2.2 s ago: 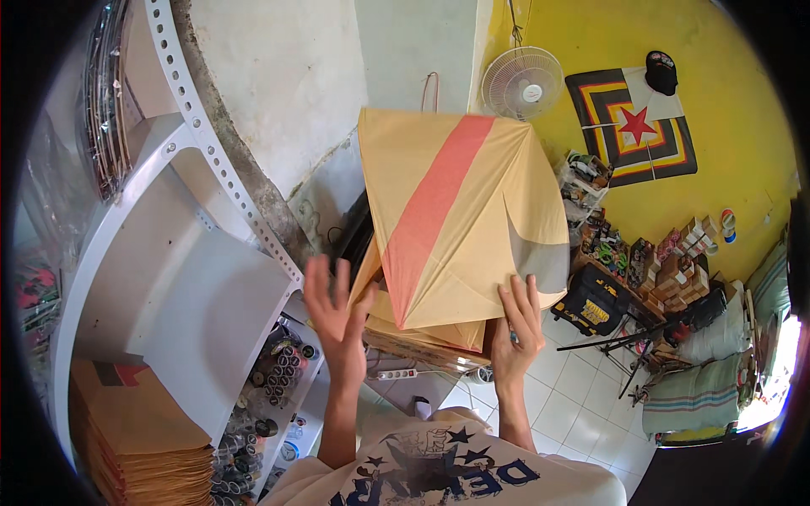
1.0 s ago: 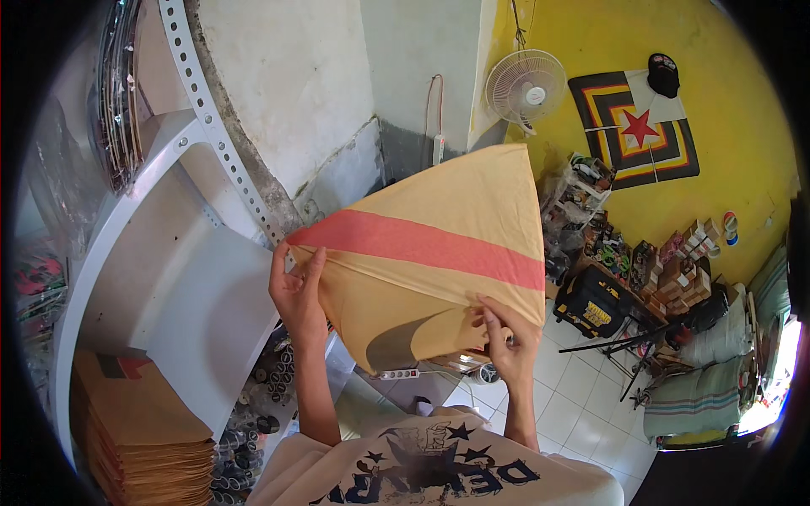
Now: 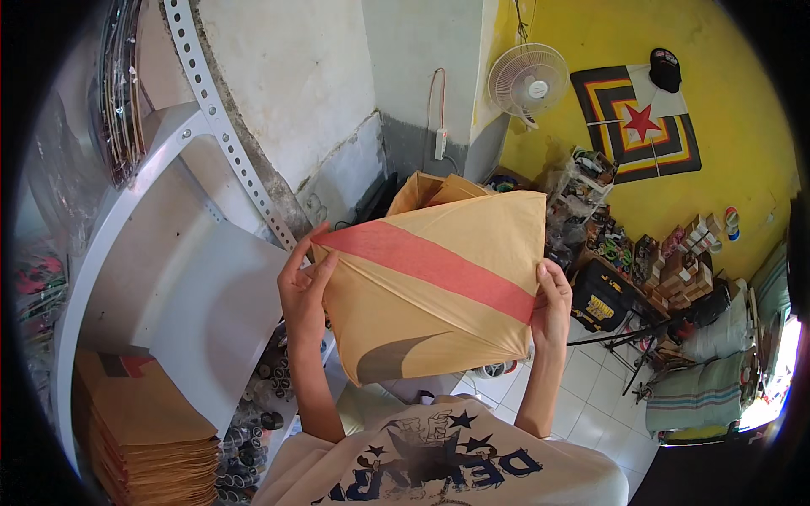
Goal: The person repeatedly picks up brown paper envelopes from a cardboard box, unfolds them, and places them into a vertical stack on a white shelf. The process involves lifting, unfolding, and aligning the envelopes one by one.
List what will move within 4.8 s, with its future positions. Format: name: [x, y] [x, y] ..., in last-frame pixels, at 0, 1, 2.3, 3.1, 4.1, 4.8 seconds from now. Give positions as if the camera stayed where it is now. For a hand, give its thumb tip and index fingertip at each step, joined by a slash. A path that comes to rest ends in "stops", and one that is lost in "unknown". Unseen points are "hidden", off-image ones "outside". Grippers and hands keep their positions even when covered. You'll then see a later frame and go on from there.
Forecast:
tan paper kite with red stripe and grey swoosh: [433, 286] [429, 293] [228, 370] [159, 423] [146, 409] [144, 403]
left hand: [335, 256]/[326, 227] [326, 276]/[333, 266] [195, 447]/[195, 438] [205, 481]/[173, 475] [192, 464]/[164, 448] [226, 417]/[210, 392]
right hand: [544, 268]/[537, 260] [544, 273]/[533, 285] [319, 367]/[311, 352] [251, 469]/[220, 453] [207, 433]/[180, 421] [286, 369]/[264, 345]

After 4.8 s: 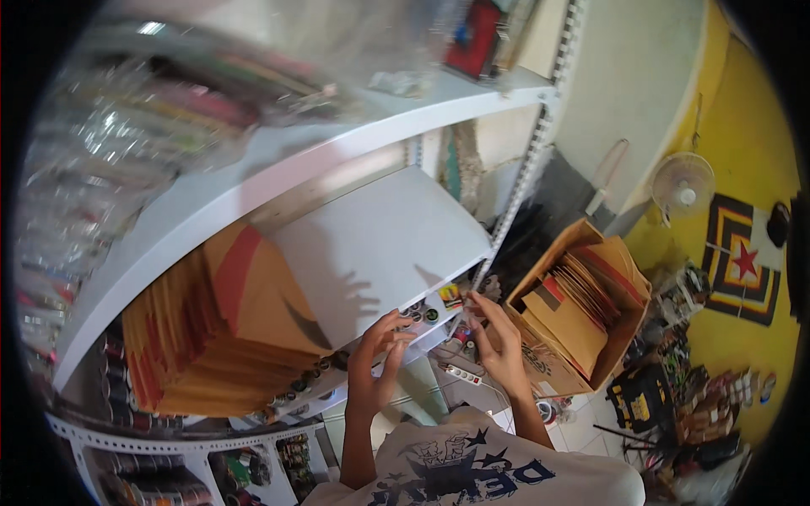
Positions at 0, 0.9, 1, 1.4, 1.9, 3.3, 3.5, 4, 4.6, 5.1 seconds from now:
tan paper kite with grey and red corner patches: [564, 329] [564, 329] [564, 329] [569, 317] [586, 301] [620, 269] [615, 270] [613, 290] [617, 289] [606, 287]
left hand: [398, 343]/[393, 311] [555, 345]/[561, 324] [551, 348]/[558, 327] [559, 346]/[568, 330] [576, 311]/[586, 306] [565, 287]/[553, 254] [539, 270]/[533, 250] [541, 265]/[534, 254] [541, 261]/[535, 251] [518, 263]/[520, 256]
right hand: [474, 324]/[473, 293] [566, 372]/[577, 343] [566, 373]/[574, 344] [580, 360]/[581, 347] [609, 344]/[611, 332] [628, 328]/[632, 305] [657, 335]/[665, 321] [677, 357]/[674, 345] [676, 361]/[677, 350] [668, 354]/[668, 342]

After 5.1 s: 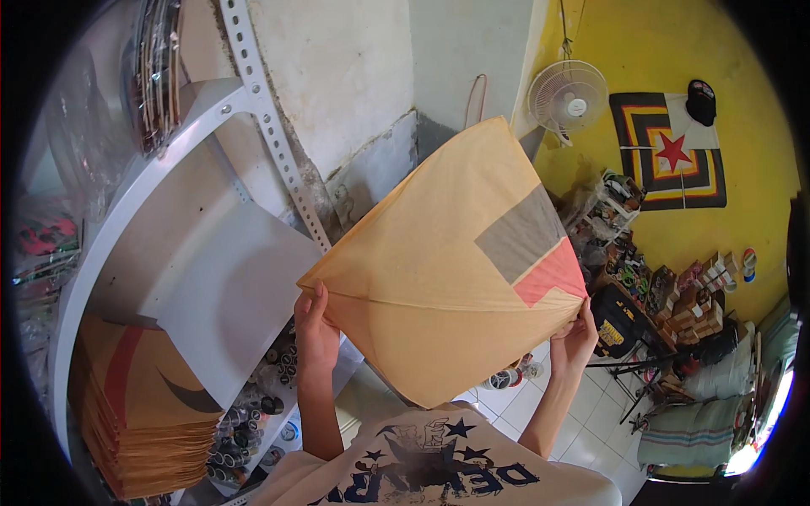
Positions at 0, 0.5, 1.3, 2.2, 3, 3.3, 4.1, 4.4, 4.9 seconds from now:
tan paper kite with grey and red corner patches: [445, 268] [353, 296] [191, 374] [157, 398] [152, 379] [146, 375] stops
left hand: [314, 286]/[328, 271] [251, 341]/[255, 319] [178, 454]/[175, 440] [178, 460]/[153, 448] [182, 444]/[161, 432] [191, 442]/[180, 428] [399, 321]/[405, 304] [427, 316]/[430, 300] [443, 318]/[443, 304]
right hand: [588, 306]/[583, 291] [512, 279]/[514, 262] [262, 448]/[226, 417] [236, 447]/[198, 431] [211, 421]/[183, 402] [231, 418]/[202, 393] [464, 332]/[467, 308] [486, 338]/[489, 318] [484, 332]/[483, 320]

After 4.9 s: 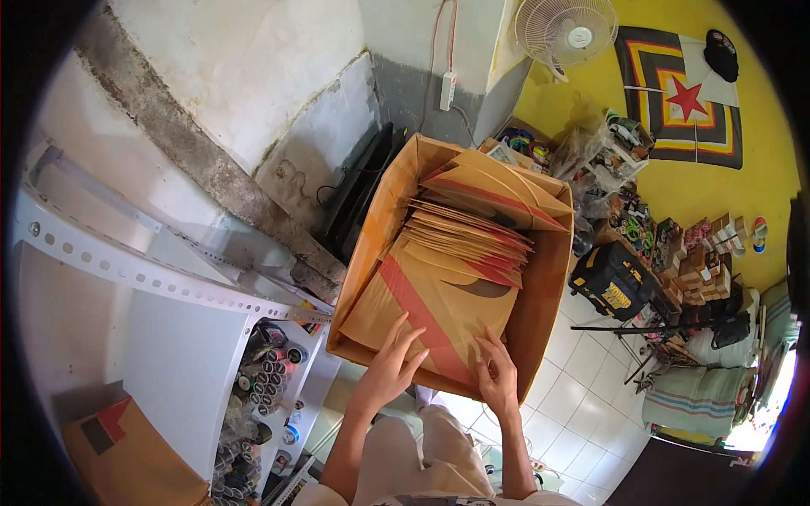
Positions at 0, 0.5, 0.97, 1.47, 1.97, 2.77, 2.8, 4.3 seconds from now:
tan paper kite with red stripe and grey swoosh: [433, 314] [429, 324] [432, 361] [443, 307] [460, 256] [406, 292] [408, 294] [460, 373]
left hand: [424, 353]/[422, 329] [423, 357]/[427, 339] [369, 424]/[386, 415] [349, 469]/[351, 463] [368, 419]/[321, 370] [255, 388]/[248, 348] [250, 385]/[246, 348] [224, 426]/[230, 399]
right hand: [479, 358]/[476, 340] [505, 386]/[483, 359] [549, 390]/[547, 368] [572, 382]/[560, 347] [561, 379]/[548, 343] [504, 404]/[504, 377] [501, 406]/[500, 380] [627, 365]/[622, 339]

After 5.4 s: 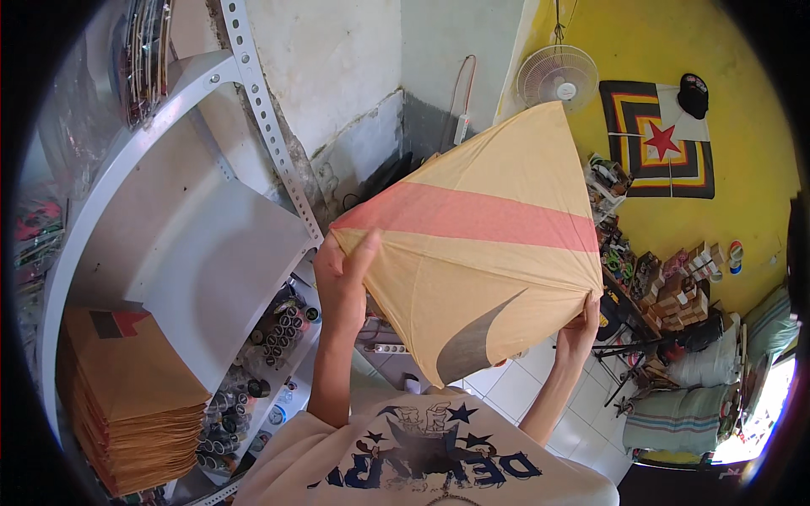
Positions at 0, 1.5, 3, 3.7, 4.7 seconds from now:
tan paper kite with red stripe and grey swoosh: [475, 247] [413, 244] [158, 384] [146, 364] [135, 347]
left hand: [368, 232]/[369, 221] [263, 265]/[277, 243] [164, 470]/[143, 456] [175, 434]/[146, 424] [198, 406]/[186, 390]
right hand: [592, 294]/[589, 279] [542, 269]/[538, 257] [236, 449]/[198, 421] [203, 415]/[171, 397] [249, 373]/[224, 350]

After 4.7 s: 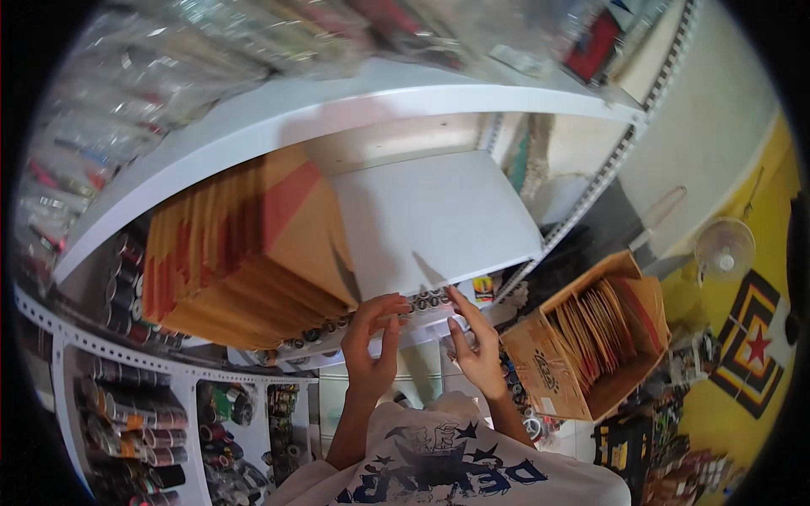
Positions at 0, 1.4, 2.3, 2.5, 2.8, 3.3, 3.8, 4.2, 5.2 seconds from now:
thin bunch of tan paper kites with red and dark markings: [643, 310] [643, 310] [643, 310] [643, 310] [643, 310] [643, 310] [644, 310] [630, 319] [620, 334]
left hand: [392, 319]/[394, 296] [557, 364]/[571, 344] [552, 365]/[566, 349] [548, 368]/[558, 355] [550, 367]/[559, 357] [583, 352]/[591, 342] [620, 332]/[636, 304] [619, 327]/[634, 304] [592, 349]/[601, 339]
right hand: [452, 322]/[452, 289] [569, 386]/[584, 363] [560, 388]/[562, 372] [558, 391]/[558, 382] [561, 388]/[561, 386] [617, 358]/[625, 344] [635, 337]/[658, 317] [631, 342]/[638, 329] [605, 376]/[612, 364]

